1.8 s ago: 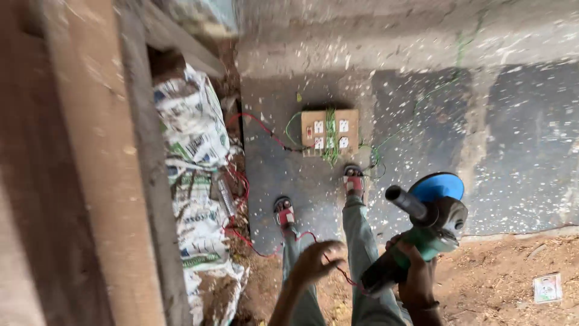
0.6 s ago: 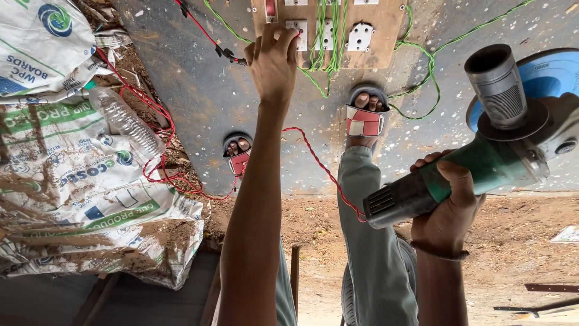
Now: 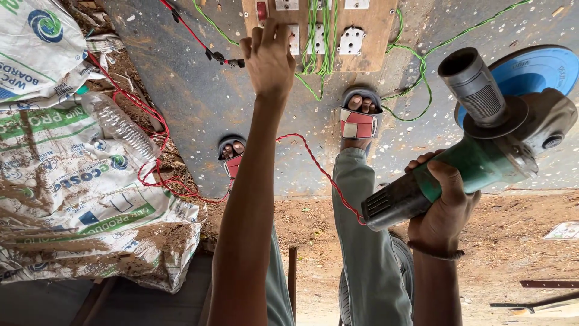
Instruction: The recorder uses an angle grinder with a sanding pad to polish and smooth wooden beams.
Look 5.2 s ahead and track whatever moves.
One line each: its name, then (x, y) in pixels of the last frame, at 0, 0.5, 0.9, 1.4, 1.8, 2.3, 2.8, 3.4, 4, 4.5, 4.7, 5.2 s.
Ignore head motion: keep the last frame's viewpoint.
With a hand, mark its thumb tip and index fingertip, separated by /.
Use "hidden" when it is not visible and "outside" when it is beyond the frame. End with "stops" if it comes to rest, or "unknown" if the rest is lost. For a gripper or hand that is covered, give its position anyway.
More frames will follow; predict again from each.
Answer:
green angle grinder with blue sanding pad: (479, 156) (494, 153) (503, 143) (489, 149) (521, 176) (536, 184) (508, 161) outside outside outside outside outside
red twisted power cord: (313, 158) (320, 160) (319, 155) (311, 160) (288, 216) (288, 216) (288, 216) (288, 216) hidden hidden hidden hidden
left hand: (283, 44)/(285, 34) (285, 51)/(292, 38) (278, 41)/(282, 33) (276, 48)/(279, 45) (391, 187)/(390, 173) (407, 208)/(394, 185) (409, 248)/(389, 237) unknown
right hand: (434, 164)/(442, 157) (447, 163)/(456, 155) (447, 156)/(459, 144) (437, 159)/(448, 147) (475, 175)/(480, 163) (497, 179)/(501, 165) (467, 183)/(461, 185) outside outside outside outside outside

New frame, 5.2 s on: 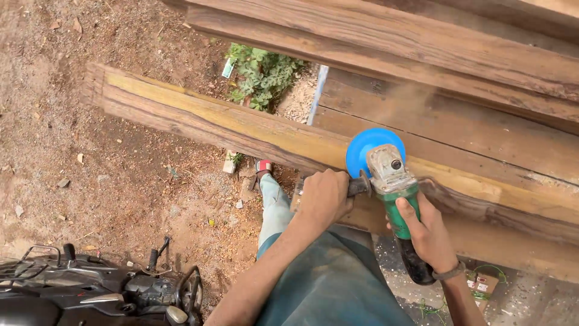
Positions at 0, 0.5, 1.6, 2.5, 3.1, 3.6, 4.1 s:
green angle grinder with blue sanding pad: (394, 184) (269, 161) (381, 192) (314, 188) (159, 167) (337, 225) (407, 233)
left hand: (350, 192)/(338, 187) (240, 181)/(231, 177) (336, 195)/(327, 188) (285, 188)/(272, 185) (149, 187)/(144, 188) (296, 222)/(289, 214) (365, 214)/(363, 208)
right hand: (401, 198)/(393, 194) (266, 172)/(277, 169) (387, 204)/(381, 197) (313, 201)/(315, 192) (152, 190)/(176, 162) (329, 247)/(340, 230) (404, 253)/(404, 241)

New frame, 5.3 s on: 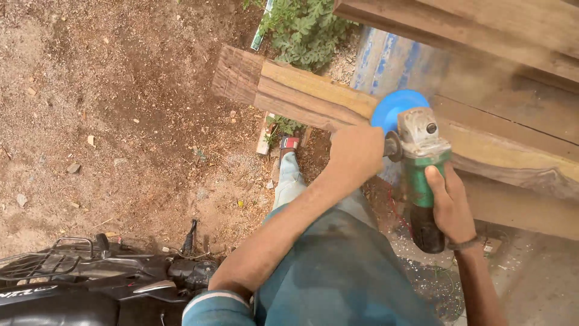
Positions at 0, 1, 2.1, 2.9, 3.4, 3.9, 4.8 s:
green angle grinder with blue sanding pad: (422, 154) (329, 166) (453, 194) (377, 199) (294, 163) (472, 224) outside
left hand: (373, 153)/(369, 147) (291, 178)/(283, 177) (398, 185)/(389, 176) (338, 210)/(324, 202) (269, 182)/(261, 183) (428, 214)/(420, 212) (552, 224)/(550, 224)
right hand: (431, 168)/(420, 160) (343, 191)/(347, 164) (455, 218)/(457, 197) (382, 231)/(392, 200) (322, 203)/(333, 162) (480, 252)/(487, 234) outside

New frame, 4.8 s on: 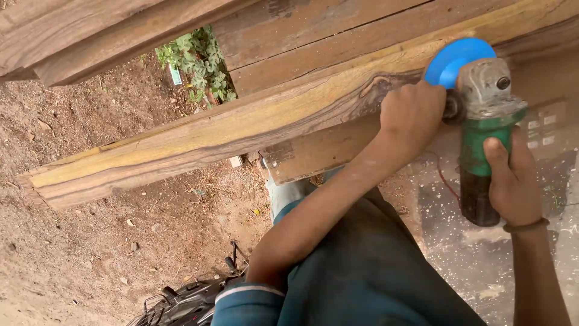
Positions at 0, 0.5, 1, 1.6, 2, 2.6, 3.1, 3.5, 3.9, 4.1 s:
green angle grinder with blue sanding pad: (487, 116) (259, 174) (311, 174) (554, 113) outside (208, 158) (318, 156) (478, 105) (555, 76) outside
left hand: (426, 106)/(425, 107) (224, 183)/(213, 189) (280, 186)/(268, 186) (482, 122)/(476, 114) (544, 60)/(545, 56) (192, 187)/(187, 190) (287, 176)/(279, 178) (415, 129)/(403, 121) (484, 109)/(470, 95) (546, 74)/(524, 71)
right hand: (488, 140)/(482, 132) (265, 208)/(280, 178) (312, 214)/(330, 174) (561, 139)/(569, 126) outside (220, 194)/(235, 164) (330, 193)/(346, 153) (493, 140)/(507, 118) outside outside

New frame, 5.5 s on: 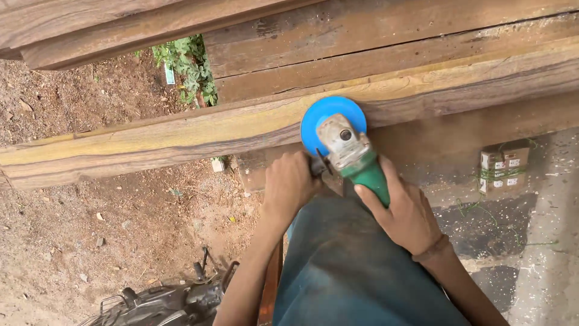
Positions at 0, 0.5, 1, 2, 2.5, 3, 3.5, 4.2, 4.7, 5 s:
green angle grinder with blue sanding pad: (349, 154) (501, 155) (252, 174) (406, 157) (193, 151) (317, 160) (494, 125) outside (538, 127) (392, 158)
left hand: (316, 173)/(306, 172) (452, 140)/(451, 136) (222, 196)/(214, 198) (356, 152)/(353, 148) (183, 179)/(178, 182) (287, 178)/(278, 180) (442, 149)/(433, 139) outside (470, 144)/(461, 133) (363, 180)/(349, 186)
right hand: (355, 191)/(371, 155) (495, 176)/(494, 166) (265, 206)/(277, 175) (399, 190)/(408, 172) (198, 187)/(215, 149) (329, 192)/(342, 152) (517, 154)/(525, 130) outside (571, 158)/(555, 143) (442, 187)/(433, 155)

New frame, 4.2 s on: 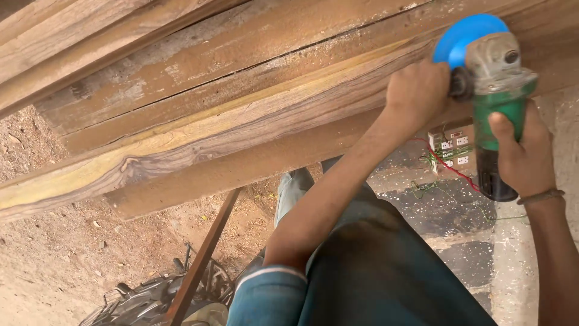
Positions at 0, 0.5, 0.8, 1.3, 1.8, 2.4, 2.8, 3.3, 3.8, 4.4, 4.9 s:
green angle grinder with blue sanding pad: (496, 91) (354, 128) (223, 171) (358, 160) (503, 111) outside (466, 77) (374, 139) (541, 89) outside outside
left hand: (463, 101)/(436, 87) (315, 145)/(305, 135) (214, 190)/(207, 196) (327, 173)/(319, 174) (449, 131)/(437, 126) (568, 49)/(553, 47) (411, 109)/(400, 101) (354, 160)/(344, 171) (484, 118)/(469, 111) (552, 98)/(529, 92) outside
right hand: (498, 119)/(505, 112) (354, 164)/(362, 144) (239, 202)/(253, 167) (370, 192)/(386, 154) (525, 138)/(534, 119) outside (491, 105)/(490, 94) (413, 162)/(410, 120) (571, 116)/outside outside outside

